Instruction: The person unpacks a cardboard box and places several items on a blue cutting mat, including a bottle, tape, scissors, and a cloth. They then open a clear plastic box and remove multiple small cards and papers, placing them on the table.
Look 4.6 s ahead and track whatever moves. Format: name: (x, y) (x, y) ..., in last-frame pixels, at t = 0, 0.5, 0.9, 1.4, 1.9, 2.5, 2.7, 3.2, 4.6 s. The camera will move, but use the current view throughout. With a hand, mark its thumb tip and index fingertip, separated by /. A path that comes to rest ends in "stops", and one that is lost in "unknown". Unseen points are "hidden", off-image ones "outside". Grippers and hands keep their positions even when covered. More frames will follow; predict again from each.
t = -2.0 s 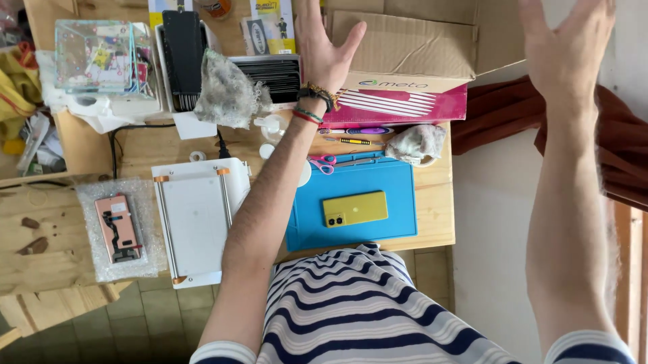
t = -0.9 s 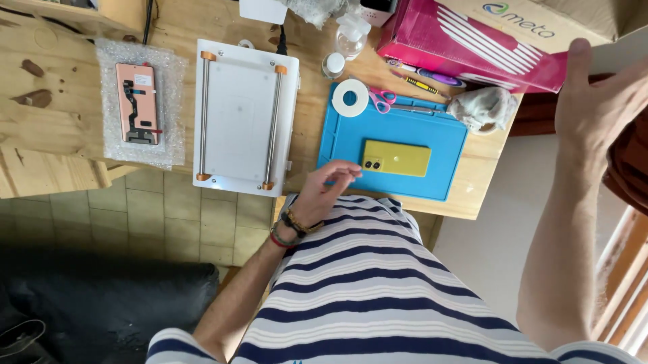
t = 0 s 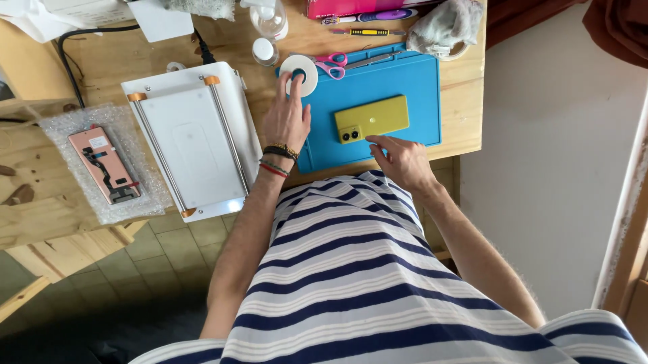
white tape roll: (299, 76) (307, 92) (294, 90) stops
clear plastic box with flower print: outside outside outside outside outside (219, 85) (280, 89) (346, 131) (294, 169)
white card with black lettering: hidden hidden hidden hidden hidden (238, 88) (289, 97) (347, 136) (296, 173)
blue and white dust absorber sticker: hidden hidden hidden hidden hidden hidden hidden (380, 150) (326, 178)
left hand: (307, 105)/(302, 78) (314, 111)/(305, 105) (236, 78)/(220, 63) outside outside (246, 148)/(247, 143) (298, 153)/(301, 151) (301, 106)/(249, 48) (265, 166)/(258, 140)
right hand: (373, 148)/(368, 138) (373, 127)/(368, 121) (356, 101)/(346, 94) (350, 122)/(346, 114) (342, 127)/(339, 118) (284, 130)/(275, 47) (336, 134)/(331, 55) (383, 141)/(377, 85) (378, 66)/(371, 58)

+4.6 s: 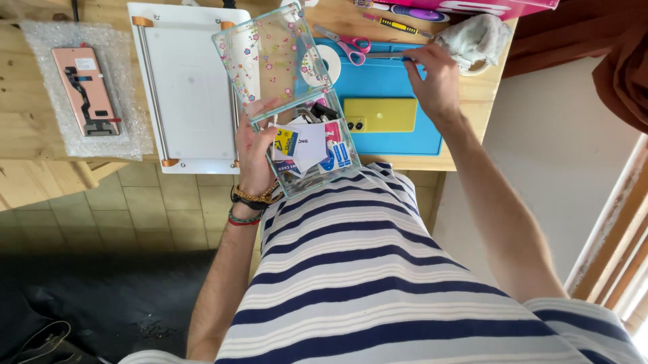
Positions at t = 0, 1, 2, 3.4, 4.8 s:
clear plastic box with flower print: (306, 140) (352, 116) (348, 118) (360, 117) (362, 103)
white card with black lettering: (307, 145) (350, 122) (343, 95) (336, 77) (337, 72)
purple game card: (286, 166) (329, 146) (311, 124) hidden hidden
blue and white dust absorber sticker: (336, 157) hidden hidden (381, 140) (398, 113)
left hand: (277, 129)/(277, 101) (326, 94)/(326, 71) (312, 90)/(318, 76) (327, 84)/(332, 68) (321, 84)/(323, 61)
right hand: (408, 61)/(404, 52) (347, 130)/(358, 91) (354, 136)/(348, 127) (369, 104)/(361, 87) (357, 132)/(358, 98)

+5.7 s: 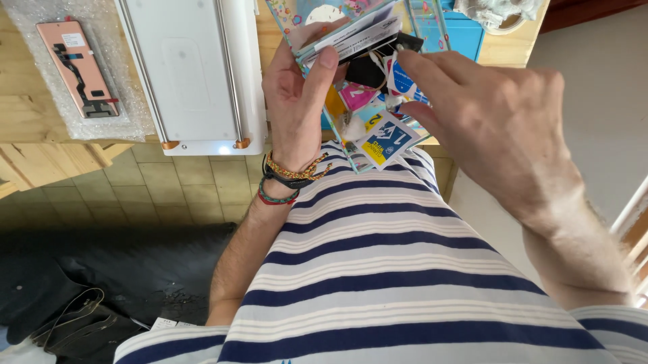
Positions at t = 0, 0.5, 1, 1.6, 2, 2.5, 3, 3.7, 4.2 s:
white card with black lettering: (356, 36) (349, 43) (352, 38) (359, 48) (361, 49) (359, 38) (364, 39) (358, 50) (368, 56)
blue and yellow wipes packet: (386, 140) (381, 143) (381, 145) (386, 89) (416, 64) (442, 32) (362, 108) (430, 64) (485, 28)
blue and white dust absorber sticker: (405, 79) (473, 27) (369, 96) (363, 102) (369, 103) (369, 100) hidden hidden (461, 13)
left hand: (330, 54)/(327, 29) (323, 61)/(323, 34) (324, 55)/(324, 28) (331, 59)/(338, 32) (334, 62)/(341, 29) (323, 54)/(330, 35) (330, 54)/(341, 29) (325, 59)/(327, 35) (327, 51)/(331, 30)
right hand: (401, 108)/(406, 55) (497, 10)/(517, 8) (418, 137)/(408, 92) (412, 81)/(409, 74) (434, 58)/(440, 32) (464, 51)/(480, 29) (381, 143)/(393, 103) (369, 112)/(385, 106) (455, 28)/(462, 14)

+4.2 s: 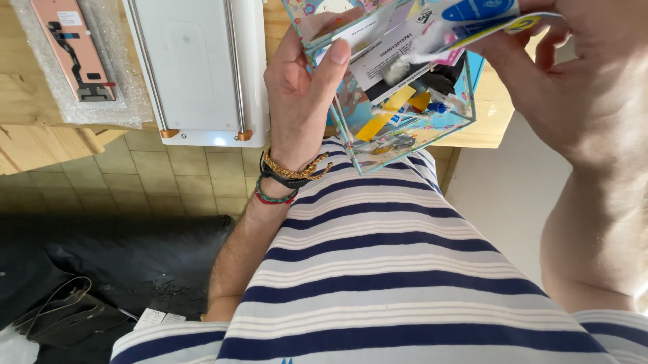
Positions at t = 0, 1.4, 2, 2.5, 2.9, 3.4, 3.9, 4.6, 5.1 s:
clear plastic box with flower print: (393, 89) (376, 87) (380, 91) (381, 91) (383, 91) (396, 96) (332, 75) (327, 72) (330, 76)
white card with yellow logo: hidden (368, 31) (367, 35) (368, 35) (363, 48) (362, 55) (290, 51) (287, 55) (291, 62)
white card with black lettering: (383, 51) (395, 21) (400, 28) (401, 28) (396, 28) (412, 25) (323, 6) (314, 13) (318, 21)
purple game card: hidden (379, 122) (387, 140) (388, 141) (400, 123) (412, 130) (359, 101) (351, 102) (352, 108)
blue and yellow wipes packet: (501, 28) hidden (415, 160) (416, 161) (417, 153) (425, 165) (376, 133) (365, 132) (368, 137)
small metal razor blade: hidden hidden hidden hidden (396, 55) (527, 43) (491, 36) (410, 40) (410, 40)
left hand: (342, 43)/(346, 22) (332, 48)/(338, 25) (341, 50)/(347, 28) (342, 51)/(344, 32) (340, 50)/(342, 26) (340, 54)/(346, 23) (261, 45)/(265, 17) (255, 41)/(260, 21) (264, 46)/(266, 31)
right hand: (471, 27)/(480, 13) (366, 132)/(392, 114) (354, 87)/(367, 88) (364, 82)/(362, 90) (415, 40)/(419, 34) (524, 47)/(532, 28) (482, 46)/(485, 42) (497, 31)/(491, 35) (417, 58)/(425, 60)

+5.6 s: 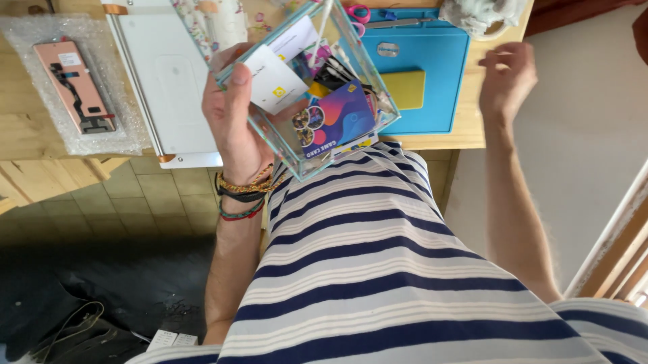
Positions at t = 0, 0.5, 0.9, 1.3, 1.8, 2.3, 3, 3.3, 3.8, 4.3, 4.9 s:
clear plastic box with flower print: (309, 91) (354, 95) (353, 107) (349, 95) (347, 91) (346, 99) (348, 106) (356, 103) (320, 105) (321, 96) (350, 88)
white card with yellow logo: (271, 80) (326, 80) (330, 89) (491, 30) (368, 119) (370, 117) (465, 88) (524, 70) (330, 156) (437, 15) (424, 15)
white card with black lettering: (294, 37) (358, 40) (342, 42) (324, 45) (332, 40) (332, 44) (333, 49) (342, 45) (302, 68) (301, 57) hidden
purple game card: (334, 119) (367, 127) (353, 147) (362, 116) (338, 117) (340, 130) (430, 76) (483, 44) (387, 74) (312, 98) (338, 87)
blue and yellow wipes packet: (354, 147) (390, 157) (389, 154) (388, 151) (386, 151) (385, 153) (384, 155) (392, 153) (371, 149) (353, 145) (384, 133)
left hand: (243, 72)/(247, 50) (300, 67)/(309, 43) (308, 74)/(320, 52) (278, 62)/(289, 38) (293, 64)/(299, 37) (305, 77)/(310, 43) (291, 71)/(302, 51) (300, 67)/(308, 47) (263, 82)/(274, 66) (259, 73)/(266, 53) (296, 56)/(296, 26)
right hand: (495, 51)/(496, 52) (516, 30)/(527, 13) (337, 95)/(357, 78) (494, 35)/(528, 24) (396, 114)/(382, 116) (356, 162)/(392, 95) unknown

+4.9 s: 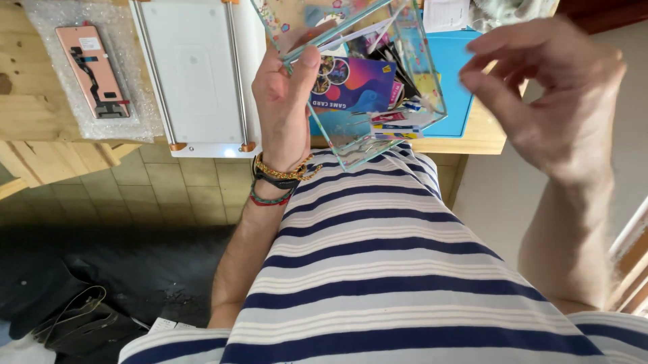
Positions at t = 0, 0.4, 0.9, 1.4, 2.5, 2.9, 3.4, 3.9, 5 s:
clear plastic box with flower print: (364, 86) (359, 101) (366, 107) (372, 110) (373, 113) (380, 116) (373, 111) (379, 125) (364, 110)
purple game card: (352, 85) (348, 103) (354, 110) (367, 52) (378, 89) (371, 107) (363, 131) (353, 156) (338, 137)
blue and yellow wipes packet: (396, 132) (394, 151) (389, 132) (419, 61) (426, 92) (407, 105) (369, 107) (374, 132) (372, 126)
dark double-edge razor blade: hidden hidden hidden (375, 161) (372, 156) (379, 156) (380, 156) hidden (403, 116)
left hand: (313, 52)/(315, 22) (312, 68)/(324, 49) (319, 71)/(333, 49) (322, 70)/(329, 48) (331, 100)/(327, 60) (359, 121)/(332, 65) (349, 102)/(326, 62) (356, 112)/(345, 84) (320, 86)/(319, 50)
right hand: (463, 66)/(477, 47) (369, 171)/(375, 73) (395, 128)/(398, 87) (432, 29)/(488, 54) (445, 67)/(450, 61) (423, 78)/(436, 73) (384, 167)/(407, 156) (422, 170)/(418, 182) (410, 113)/(412, 77)

